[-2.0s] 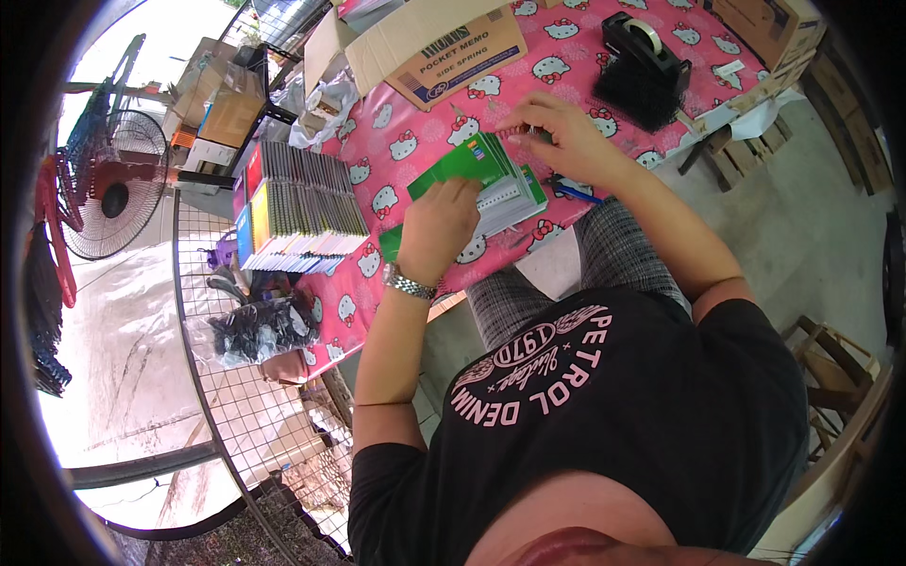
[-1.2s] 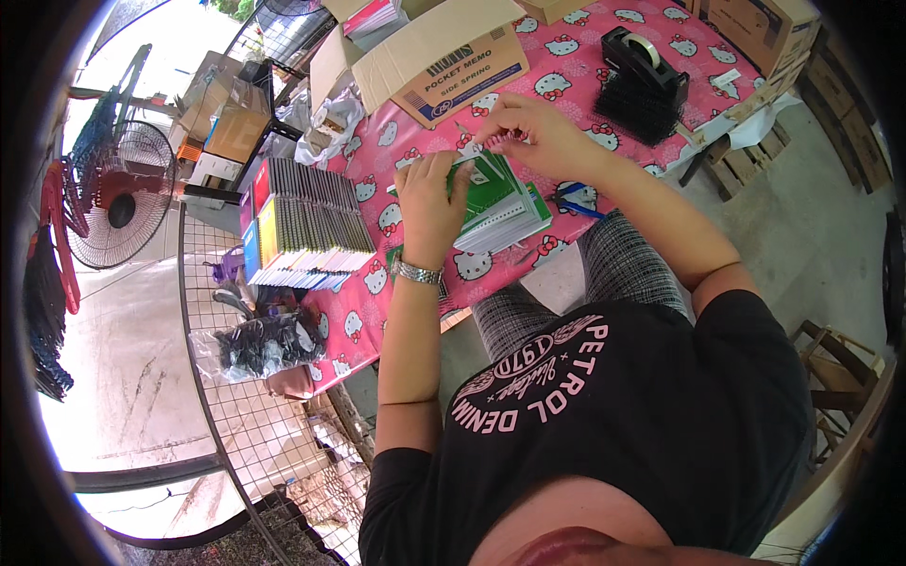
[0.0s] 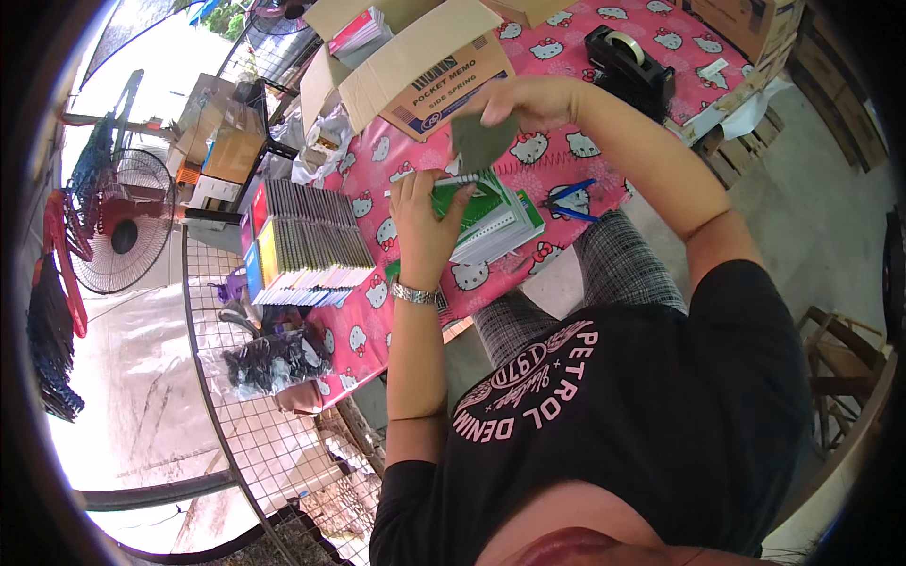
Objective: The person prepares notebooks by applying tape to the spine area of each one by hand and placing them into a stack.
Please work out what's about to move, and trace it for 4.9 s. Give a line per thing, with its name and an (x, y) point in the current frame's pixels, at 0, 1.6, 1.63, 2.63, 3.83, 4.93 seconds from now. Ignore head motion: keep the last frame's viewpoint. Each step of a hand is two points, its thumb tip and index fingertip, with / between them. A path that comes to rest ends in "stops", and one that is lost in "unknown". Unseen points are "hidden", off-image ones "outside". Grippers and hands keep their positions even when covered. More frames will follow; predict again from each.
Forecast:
blue-handled pliers: (566, 202) (566, 202) (566, 202) (434, 213) (438, 327) (572, 186)
dark green rubber pad: (483, 139) (540, 152) (544, 149) stops
green pocket notebook: (446, 191) (446, 170) (442, 172) (439, 170) (358, 290) (405, 279)
black spiral coil: (521, 168) (435, 154) (432, 157) (434, 154) hidden hidden
left hand: (469, 192)/(442, 177) (414, 179)/(410, 176) (411, 183)/(408, 179) (418, 192)/(412, 184) (360, 313)/(359, 311) (425, 292)/(403, 296)
right hand: (476, 129)/(462, 130) (540, 172)/(538, 141) (542, 177)/(539, 146) (446, 229)/(438, 197) (460, 334)/(445, 318) (587, 124)/(589, 113)

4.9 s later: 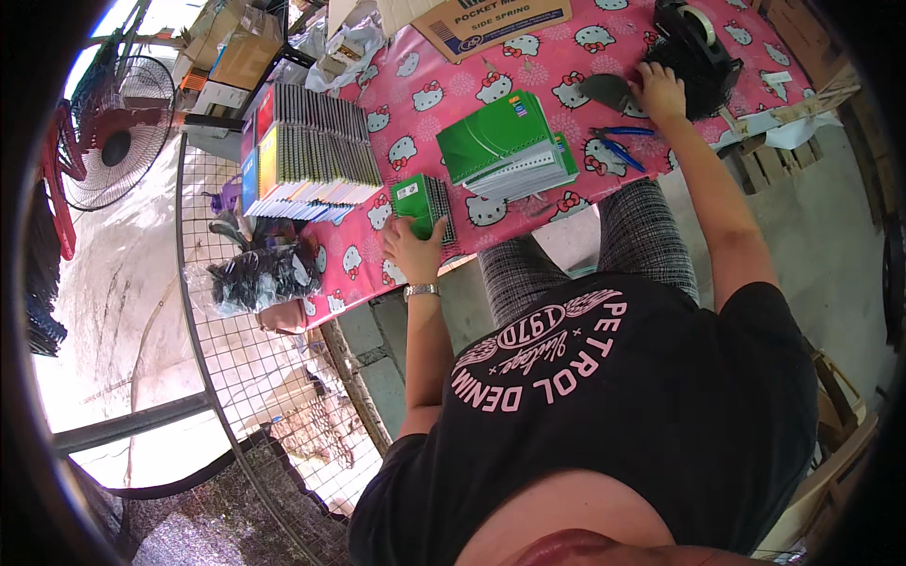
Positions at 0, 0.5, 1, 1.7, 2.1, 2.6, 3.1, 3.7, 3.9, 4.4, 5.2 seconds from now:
blue-handled pliers: (614, 141) (614, 141) (614, 141) (614, 141) (614, 141) (614, 141) (614, 141) (614, 141) (614, 141) (614, 141) (487, 141)
dark green rubber pad: (604, 91) (604, 91) (604, 91) (604, 91) (604, 91) (604, 91) (534, 50) (522, 61) (511, 66) (565, 75) (580, 98)
green pocket notebook: (491, 136) (491, 136) (489, 129) (488, 114) (501, 113) (502, 112) (486, 114) (495, 115) (499, 119) (498, 99) (489, 85)
black spiral coil: hidden hidden (635, 41) (534, 88) (548, 94) (564, 110) (578, 110) (548, 110) (528, 103) (485, 85) (477, 66)
left hand: (431, 222)/(407, 223) (427, 216)/(409, 223) (509, 161)/(505, 146) (490, 106)/(485, 91) (514, 107)/(508, 87) (516, 112)/(506, 98) (507, 122)/(482, 102) (511, 119)/(482, 99) (497, 118)/(468, 99) (464, 106)/(454, 98) (443, 106)/(441, 97)
right hand: (635, 84)/(639, 74) (641, 81)/(644, 72) (624, 49)/(618, 36) (534, 89)/(513, 81) (552, 95)/(527, 77) (542, 81)/(522, 67) (525, 58)/(511, 64) (507, 79)/(494, 80) (494, 71)/(490, 79) (547, 91)/(563, 64) (505, 171)/(497, 104)

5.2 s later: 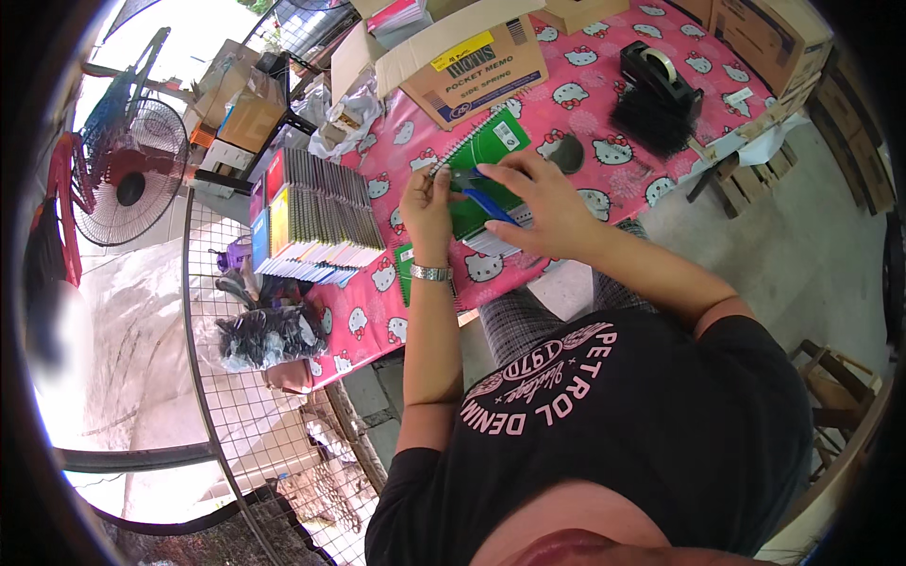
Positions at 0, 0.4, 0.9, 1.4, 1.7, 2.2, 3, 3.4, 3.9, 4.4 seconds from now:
blue-handled pliers: (484, 198) (488, 207) (581, 186) (589, 206) stops
dark green rubber pad: (565, 153) (565, 153) (565, 153) (565, 153) (565, 153) (565, 153) hidden hidden hidden (534, 141)
green pocket notebook: (484, 149) (473, 152) (380, 274) (416, 277) (419, 268) (440, 264) stops
green pocket notebook: (474, 209) (474, 209) (474, 209) (474, 209) (474, 209) (474, 209) (491, 171) (495, 172) (511, 170) (496, 176)
black spiral coil: hidden hidden hidden hidden hidden (614, 117) (520, 151) (520, 154) (530, 165) (543, 184)
left hand: (444, 170)/(442, 162) (446, 175)/(441, 170) (381, 290)/(379, 283) (410, 253)/(412, 244) (416, 277)/(401, 256) (438, 232)/(424, 213) (486, 169)/(473, 160) (493, 167)/(480, 160) (513, 173)/(506, 151) (496, 178)/(476, 164)
right hand: (501, 224)/(491, 165) (489, 214)/(477, 191) (583, 199)/(578, 166) (608, 134)/(609, 119) (613, 140)/(614, 129) (602, 122)/(593, 110) (514, 150)/(495, 143) (513, 158)/(506, 146) (520, 151)/(503, 133) (529, 150)/(531, 135)

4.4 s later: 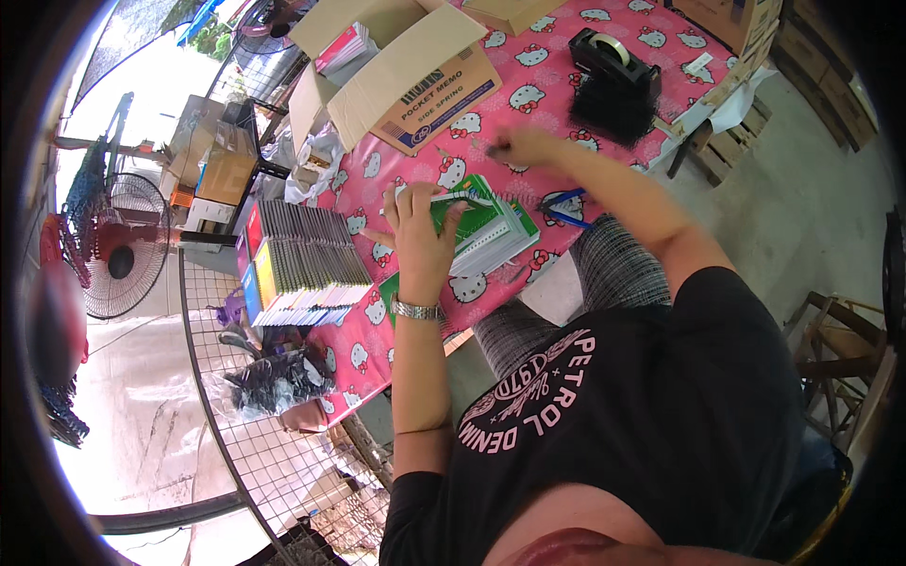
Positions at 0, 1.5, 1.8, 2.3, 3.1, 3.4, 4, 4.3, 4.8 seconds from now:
blue-handled pliers: (561, 208) (561, 208) (561, 208) (561, 208) (563, 204) (442, 243) (428, 258) (441, 263) (548, 216)
dark green rubber pad: (500, 150) (443, 147) (439, 159) (422, 154) (525, 158) stops
green pocket notebook: (447, 209) (450, 197) (448, 196) (446, 201) (441, 188) (444, 185) (405, 181) (394, 191) (372, 307)
black spiral coil: (510, 197) (476, 170) (444, 178) (441, 187) (434, 171) (437, 171) (408, 173) (407, 178) hidden
left hand: (461, 199)/(439, 188) (435, 197)/(419, 191) (432, 198)/(419, 192) (431, 196)/(418, 190) (409, 203)/(410, 197) (416, 210)/(415, 206) (402, 229)/(394, 213) (401, 235)/(387, 220) (382, 321)/(376, 318)
right hand: (496, 159)/(497, 143) (443, 163)/(424, 158) (434, 161)/(415, 167) (420, 167)/(417, 172) (564, 216)/(562, 182) (469, 248)/(449, 200) (459, 257)/(434, 220) (446, 257)/(434, 241) (563, 214)/(554, 188)

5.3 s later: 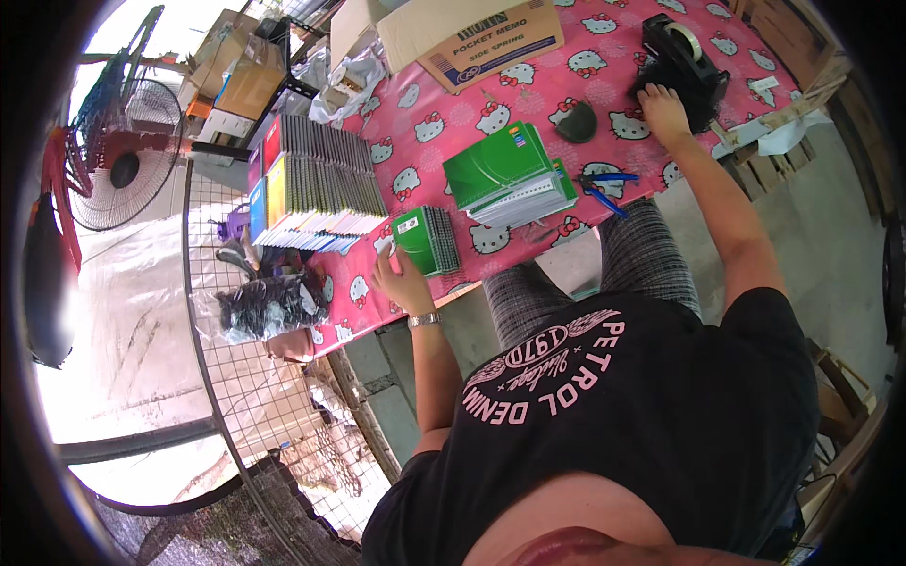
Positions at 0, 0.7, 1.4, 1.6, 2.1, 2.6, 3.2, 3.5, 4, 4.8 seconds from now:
dark green rubber pad: (575, 122) hidden hidden hidden (562, 109) (533, 89) (514, 56) (588, 128) stops
green pocket notebook: (495, 164) (494, 150) (488, 147) (491, 148) (492, 145) (500, 146) (499, 145) (495, 150) (499, 150) (516, 136)
black spiral coil: hidden (543, 117) (529, 126) (530, 130) (565, 145) (581, 135) (558, 131) (557, 129) (554, 132) (583, 118)
left hand: (407, 246)/(394, 242) (487, 148)/(490, 129) (512, 135)/(504, 117) (518, 142)/(511, 122) (505, 142)/(486, 130) (519, 147)/(496, 129) (514, 139)/(485, 124) (506, 141)/(491, 122) (497, 138)/(491, 118) (517, 132)/(499, 115)
right hand: (648, 104)/(645, 95) (539, 126)/(522, 109) (532, 135)/(520, 112) (529, 129)/(515, 106) (552, 120)/(549, 102) (538, 106)/(506, 93) (515, 78)/(507, 64) (548, 113)/(562, 95) (518, 130)/(513, 108) (584, 124)/(589, 90)

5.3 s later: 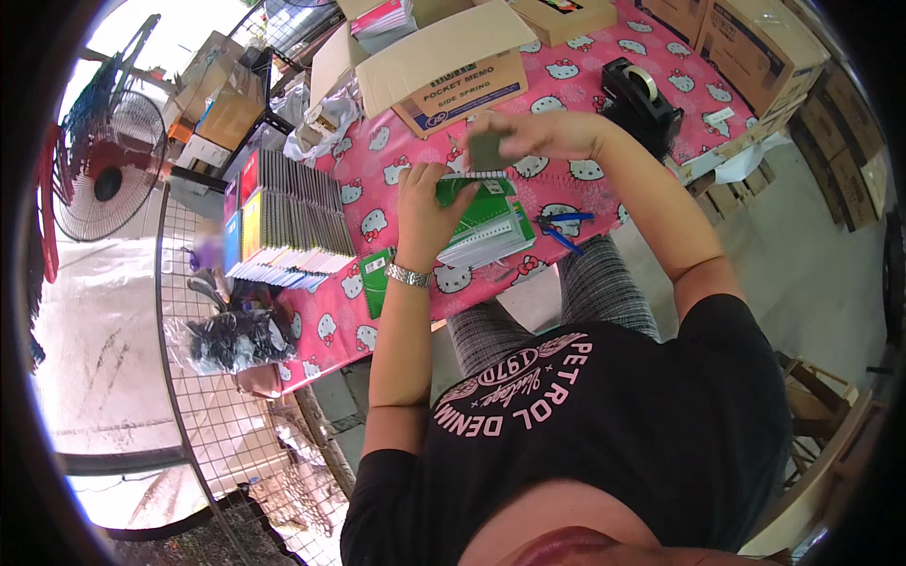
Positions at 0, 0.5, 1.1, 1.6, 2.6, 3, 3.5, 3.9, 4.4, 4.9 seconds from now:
blue-handled pliers: (559, 228) (559, 228) (559, 228) (552, 203) (544, 176) (567, 224) stops
dark green rubber pad: (488, 150) (481, 148) (537, 172) (541, 168) (541, 168) (541, 168) (541, 168) (541, 168) (541, 168) hidden
green pocket notebook: (466, 191) (462, 192) (455, 176) (454, 176) (353, 226) (386, 281) (377, 288) stops
black spiral coil: (495, 174) (476, 171) (456, 156) (452, 151) (353, 217) hidden hidden hidden hidden hidden
black spiral coil: hidden hidden hidden hidden hidden hidden hidden (546, 147) (526, 164) (501, 184)
left hand: (470, 189)/(449, 175) (469, 188)/(452, 169) (439, 175)/(430, 170) (435, 181)/(421, 171) (330, 223)/(335, 218) (387, 264)/(369, 242) (378, 278)/(361, 258) (478, 237)/(483, 211) (464, 185)/(458, 169) (472, 197)/(470, 184)
right hand: (496, 157)/(467, 151) (493, 161)/(465, 149) (538, 188)/(538, 159) (547, 222)/(550, 186) (541, 197)/(540, 166) (581, 155)/(586, 143) (597, 131)/(595, 124) (535, 146)/(527, 132) (491, 178)/(485, 160) (496, 189)/(478, 175)

